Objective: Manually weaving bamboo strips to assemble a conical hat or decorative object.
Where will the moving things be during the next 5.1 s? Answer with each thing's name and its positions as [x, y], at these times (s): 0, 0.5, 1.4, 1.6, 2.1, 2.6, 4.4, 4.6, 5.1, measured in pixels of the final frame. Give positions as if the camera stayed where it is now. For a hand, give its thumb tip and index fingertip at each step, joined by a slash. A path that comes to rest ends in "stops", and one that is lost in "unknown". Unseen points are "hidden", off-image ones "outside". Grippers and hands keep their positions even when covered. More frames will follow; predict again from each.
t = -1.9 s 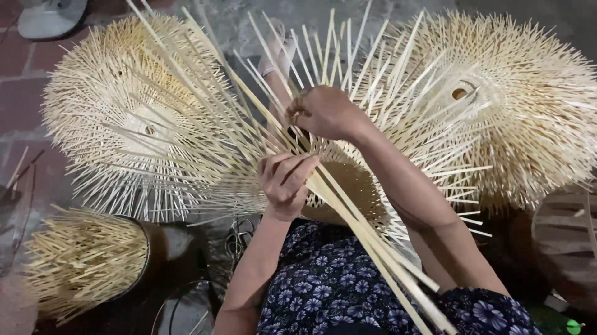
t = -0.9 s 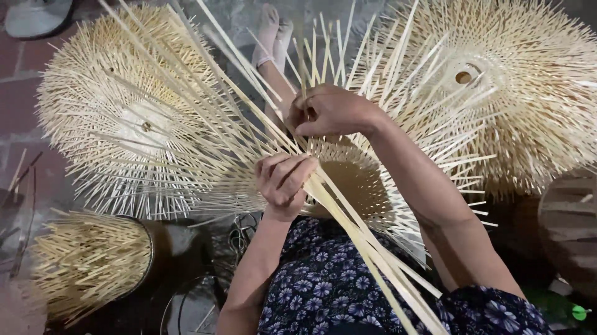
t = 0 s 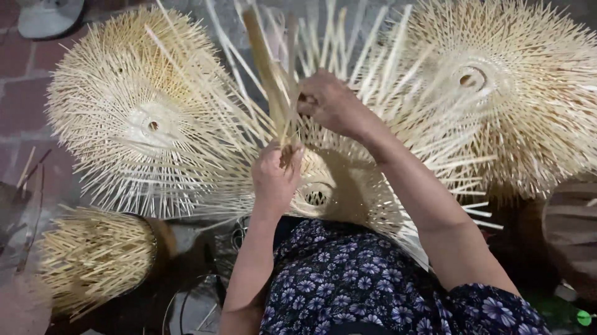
partly woven bamboo cone with long loose strips: [322, 171] [321, 170] [317, 165] [317, 163] [314, 163] [314, 168] outside outside [297, 162]
left hand: [300, 150]/[294, 146] [288, 137]/[277, 131] [299, 147]/[296, 142] [299, 153]/[303, 148] [290, 135]/[280, 138] [291, 133]/[273, 134] outside outside [275, 129]/[268, 121]
right hand: [297, 109]/[301, 105] [286, 103]/[280, 80] [304, 108]/[302, 103] [289, 116]/[293, 115] [309, 125]/[302, 122] [286, 105]/[282, 72] outside outside [333, 115]/[315, 91]

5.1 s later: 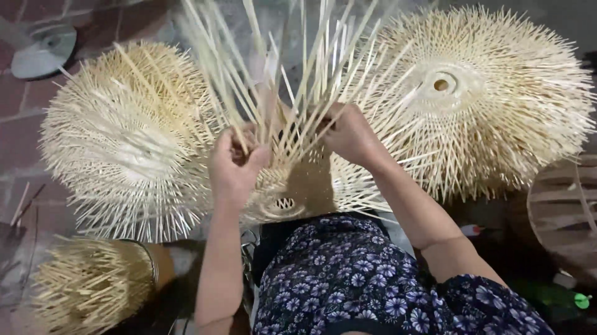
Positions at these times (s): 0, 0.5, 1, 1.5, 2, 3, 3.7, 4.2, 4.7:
left hand: [267, 150]/[260, 142] [290, 162]/[272, 154] [289, 164]/[273, 157] [287, 167]/[288, 162] [286, 156]/[284, 153] [290, 165]/[285, 159] [284, 165]/[276, 157] [293, 163]/[289, 156] [288, 166]/[293, 166]
right hand: [322, 132]/[303, 111] [311, 114]/[301, 110] [301, 113]/[306, 109] [296, 138]/[297, 127] [296, 124]/[294, 103] [287, 126]/[301, 120] [295, 125]/[298, 124] [290, 147]/[290, 135] [286, 126]/[293, 120]

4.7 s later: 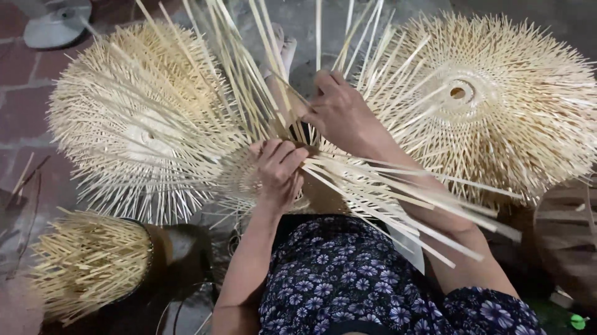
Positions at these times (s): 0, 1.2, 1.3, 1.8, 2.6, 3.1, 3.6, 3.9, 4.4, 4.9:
left hand: [298, 154]/[303, 155] [309, 152]/[306, 149] [302, 155]/[303, 144] [290, 164]/[299, 146] [299, 154]/[297, 137] [292, 154]/[300, 146] [299, 147]/[295, 139] [296, 144]/[292, 140] [291, 141]/[279, 138] [300, 144]/[289, 137]
right hand: [300, 112]/[308, 108] [304, 132]/[308, 119] [299, 126]/[305, 90] [299, 126]/[305, 122] [313, 120]/[310, 109] [303, 122]/[319, 108] [332, 129]/[327, 127] [305, 115]/[297, 110] [342, 103]/[339, 99] [333, 90]/[333, 94]

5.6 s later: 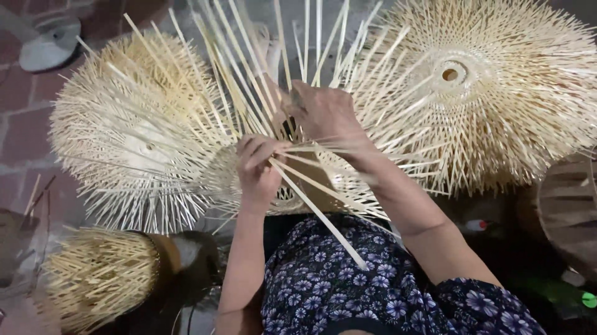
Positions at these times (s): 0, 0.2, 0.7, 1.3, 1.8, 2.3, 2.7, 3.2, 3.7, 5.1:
partly woven bamboo cone with long loose strips: [294, 171] [292, 169] [286, 167] [287, 166] [287, 168] [290, 167] [287, 164] [289, 167] [282, 167] [284, 163]
left hand: [286, 148]/[285, 144] [281, 150]/[279, 144] [276, 143]/[268, 141] [276, 146]/[270, 137] [278, 147]/[274, 144] [280, 145]/[281, 140] [278, 142]/[274, 139] [277, 141]/[271, 138] [274, 146]/[273, 142] [245, 138]/[238, 120]
right hand: [283, 108]/[296, 109] [287, 115]/[293, 107] [295, 130]/[295, 121] [297, 89]/[296, 81] [282, 109]/[287, 101] [280, 115]/[276, 101] [287, 116]/[288, 113] [276, 103]/[277, 90] [269, 120]/[271, 111] [294, 94]/[281, 81]

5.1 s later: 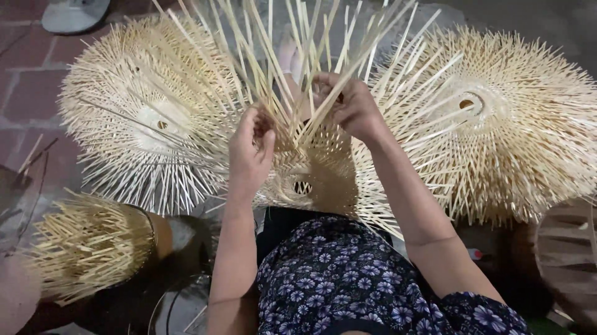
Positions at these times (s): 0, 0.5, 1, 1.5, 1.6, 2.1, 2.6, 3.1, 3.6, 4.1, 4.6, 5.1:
left hand: [275, 128]/[271, 109] [280, 129]/[266, 128] [310, 147]/[289, 118] [307, 159]/[299, 142] [303, 155]/[299, 142] [303, 144]/[306, 146] [294, 149]/[289, 145] [294, 154]/[293, 137] [291, 139]/[287, 136] [293, 135]/[294, 133] [286, 132]/[288, 133] [285, 129]/[281, 125]
right hand: [328, 94]/[316, 79] [324, 94]/[318, 80] [323, 78]/[316, 86] [315, 108]/[316, 102] [311, 116]/[310, 107] [300, 119]/[299, 109] [309, 107]/[298, 96] [303, 105]/[309, 101] [304, 115]/[307, 112] [298, 93]/[304, 52] [293, 115]/[301, 113] [304, 125]/[300, 120]

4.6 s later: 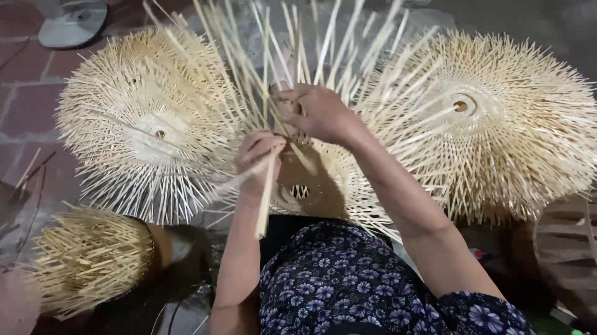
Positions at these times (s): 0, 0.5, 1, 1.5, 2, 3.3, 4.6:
left hand: [280, 137]/[281, 139] [279, 135]/[274, 131] [283, 142]/[282, 136] [276, 135]/[268, 134] [279, 136]/[273, 125] [283, 140]/[275, 139] [284, 134]/[276, 138]
right hand: [286, 121]/[293, 118] [296, 130]/[292, 125] [280, 110]/[281, 103] [285, 93]/[288, 89] [285, 101]/[294, 100] [293, 83]/[293, 96] [303, 92]/[309, 96]

